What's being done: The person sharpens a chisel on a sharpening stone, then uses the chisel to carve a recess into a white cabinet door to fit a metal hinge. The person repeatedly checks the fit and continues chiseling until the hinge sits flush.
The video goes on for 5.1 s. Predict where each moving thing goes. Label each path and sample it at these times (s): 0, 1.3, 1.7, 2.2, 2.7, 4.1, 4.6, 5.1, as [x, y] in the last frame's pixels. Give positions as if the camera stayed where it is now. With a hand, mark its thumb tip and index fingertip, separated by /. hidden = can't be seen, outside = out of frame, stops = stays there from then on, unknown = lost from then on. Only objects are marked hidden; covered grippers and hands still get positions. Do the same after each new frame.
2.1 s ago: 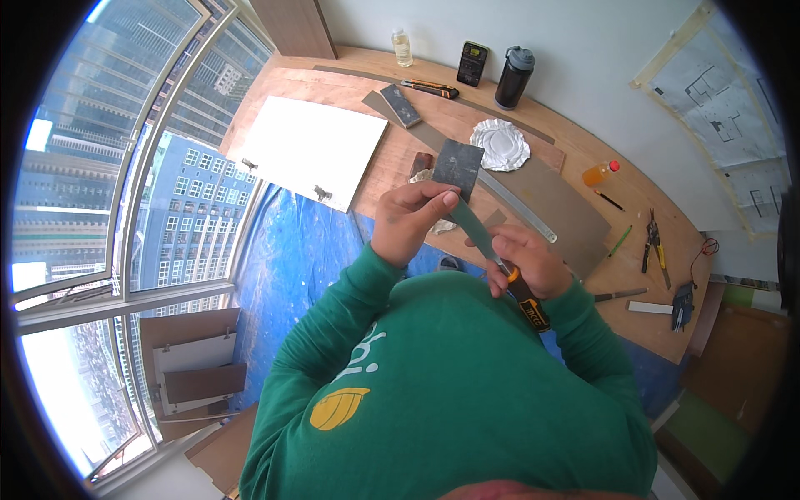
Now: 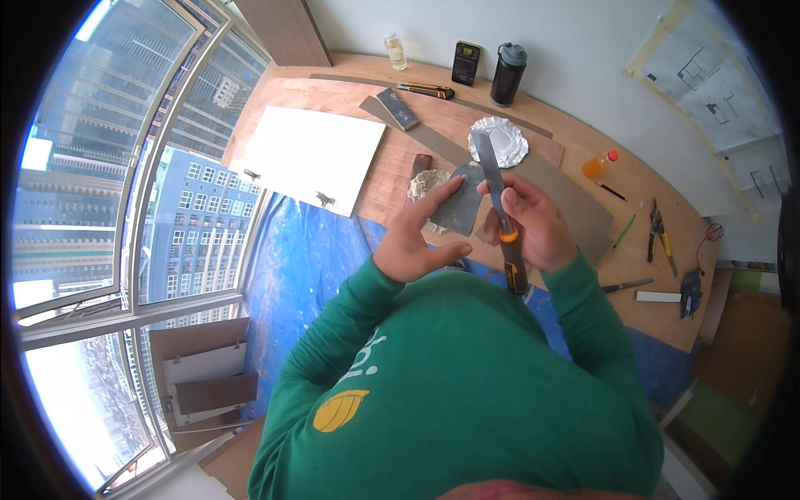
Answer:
chisel with black and yellow handle: [504, 216] [446, 203] [443, 201] [445, 198] [440, 200] [449, 184] stops
dark gray sandpaper piece: [460, 200] [429, 172] [433, 168] [435, 165] [431, 164] stops
left hand: [462, 239]/[458, 183] [400, 181]/[420, 156] [392, 174]/[426, 162] [396, 172]/[426, 160] stops
right hand: [507, 191]/[485, 186] [453, 225]/[439, 172] [459, 222]/[433, 178] [456, 217]/[435, 173] [455, 219]/[433, 180] [455, 206]/[435, 165] stops

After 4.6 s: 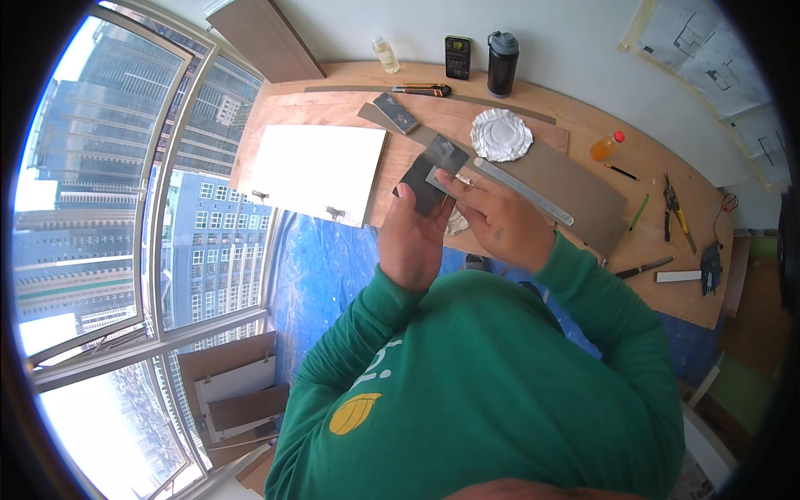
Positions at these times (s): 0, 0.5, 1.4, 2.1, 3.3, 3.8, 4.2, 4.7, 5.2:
chisel with black and yellow handle: [452, 194] [453, 198] [517, 252] [530, 270] [516, 266] [520, 262] [521, 259] [525, 257] [528, 254]
dark gray sandpaper piece: [431, 171] [431, 174] [368, 144] [433, 141] [489, 201] [484, 181] [508, 188] [506, 187] [469, 192]
left hand: [398, 185]/[426, 168] [397, 190]/[426, 173] [364, 173]/[359, 146] [421, 139]/[417, 115] [469, 177]/[472, 185] [466, 207]/[470, 172] [481, 198]/[491, 176] [483, 189]/[486, 176] [444, 171]/[461, 176]
right hand: [464, 218]/[437, 180] [460, 221]/[434, 183] [499, 203]/[474, 209] [512, 224]/[484, 230] [499, 226]/[481, 239] [508, 219]/[482, 227] [508, 216]/[483, 225] [513, 211]/[488, 217] [518, 210]/[493, 220]

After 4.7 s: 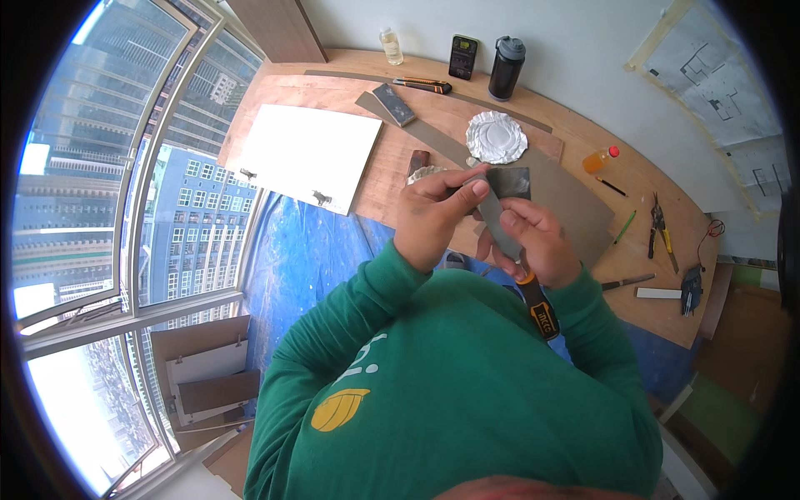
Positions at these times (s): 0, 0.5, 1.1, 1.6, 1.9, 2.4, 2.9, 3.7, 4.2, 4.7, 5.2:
chisel with black and yellow handle: [515, 255] [518, 252] [518, 266] [520, 261] [536, 290] [508, 246] [532, 258] [519, 303] [525, 346] [590, 365] [555, 420]
dark gray sandpaper piece: [502, 184] [465, 187] [481, 158] [448, 161] [470, 153] [397, 173] [408, 193] [361, 273] [380, 303] [477, 245] [507, 175]
left hand: [480, 184]/[483, 172] [443, 162]/[458, 170] [479, 197]/[466, 147] [448, 166]/[437, 148] [487, 206]/[466, 147] [377, 148]/[378, 159] [393, 179]/[394, 180] [349, 253]/[354, 257] [367, 295]/[373, 278] [457, 236]/[457, 229] [489, 165]/[487, 160]
right hand: [508, 208]/[481, 212] [513, 208]/[486, 215] [510, 214]/[488, 233] [503, 219]/[489, 236] [494, 221]/[484, 228] [502, 255]/[507, 245] [524, 258]/[527, 259] [532, 282]/[523, 282] [528, 339]/[520, 342] [584, 360]/[581, 365] [550, 410]/[547, 417]

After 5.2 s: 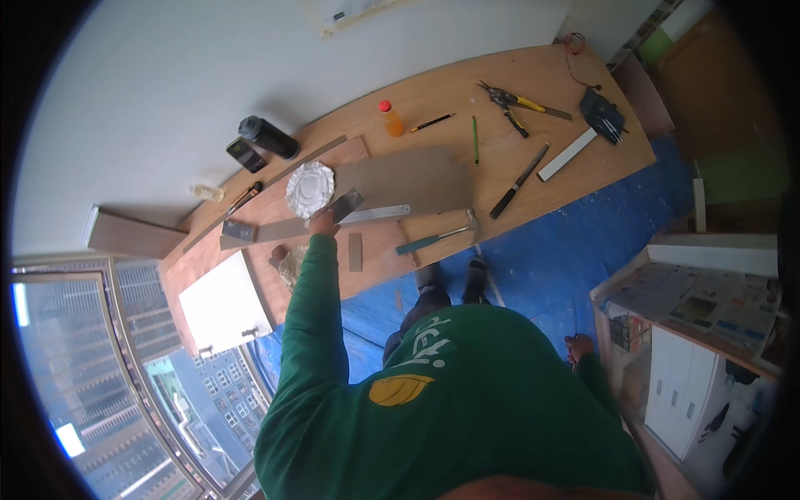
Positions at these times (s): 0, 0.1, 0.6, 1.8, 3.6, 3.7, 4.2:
chisel with black and yellow handle: [576, 340] [570, 358] [567, 350] hidden hidden hidden hidden
left hand: [328, 209]/[327, 205] [327, 206]/[323, 204] [449, 211]/[441, 219] [635, 225]/[629, 241] [608, 196]/[609, 196] [608, 197]/[609, 196] [612, 188]/[608, 195]
right hand: [565, 336]/[567, 344] [559, 352]/[561, 360] [557, 345]/[556, 359] [612, 331]/[612, 340] [618, 317]/[617, 318] [618, 317]/[616, 318] [623, 304]/[624, 316]

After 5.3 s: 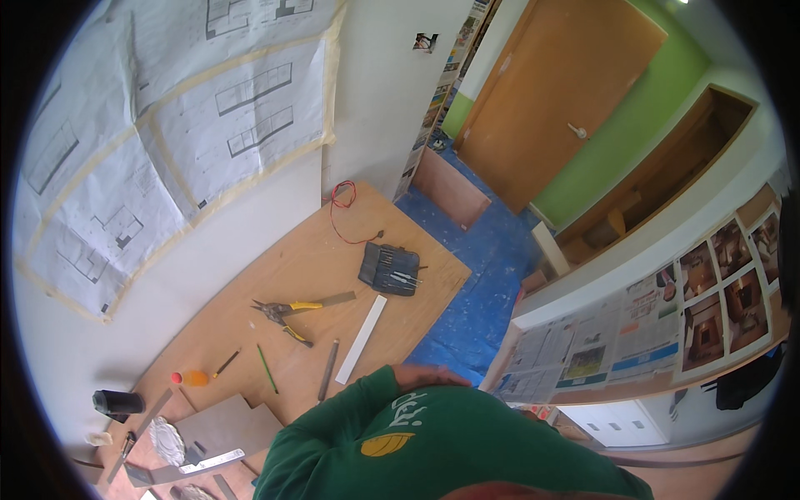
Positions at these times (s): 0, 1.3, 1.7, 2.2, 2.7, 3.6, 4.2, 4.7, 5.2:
chisel with black and yellow handle: hidden [493, 430] [502, 418] [500, 439] [502, 418] [442, 451] [437, 428] [442, 420] [446, 411]
left hand: [448, 367]/[468, 386] [438, 392]/[454, 389] [370, 407]/[366, 407] [350, 489]/[345, 489] outside/[345, 497] outside outside outside unknown
right hand: [502, 418]/[511, 418] [482, 425]/[489, 435] [491, 418]/[497, 427] [493, 441]/[500, 445] [490, 415]/[498, 421] [431, 460]/[444, 457] [433, 436]/[445, 435] [434, 417]/[441, 411] [454, 418]/[465, 416]

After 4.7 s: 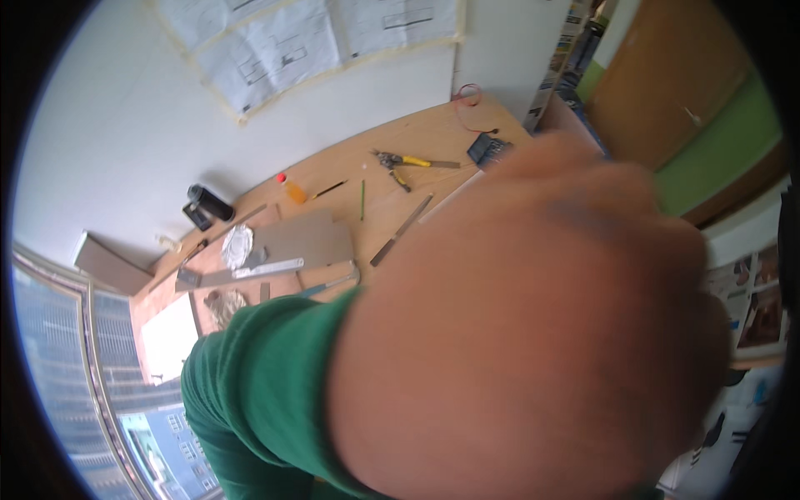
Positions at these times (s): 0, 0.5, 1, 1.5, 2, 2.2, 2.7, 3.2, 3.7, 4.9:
chisel with black and yellow handle: [496, 321] [503, 315] [501, 314] [467, 306] [430, 323] [412, 339] [309, 335] [260, 295] [256, 288] [249, 285]
left hand: [595, 412]/[554, 344] [457, 395]/[398, 326] [358, 418]/[362, 418] [399, 445]/[402, 441] [372, 458]/[374, 455] [344, 477]/[347, 475] [328, 483]/[331, 483] [333, 495]/[341, 497] [282, 486]/[291, 490] [256, 467]/[264, 473]
right hand: [491, 314]/[499, 315] [508, 325]/[518, 329] [499, 324]/[502, 320] [465, 316]/[476, 311] [430, 333]/[440, 331] [411, 350]/[417, 342] [308, 343]/[310, 337] [263, 303]/[265, 294] [259, 292]/[259, 284] [255, 320]/[264, 321]

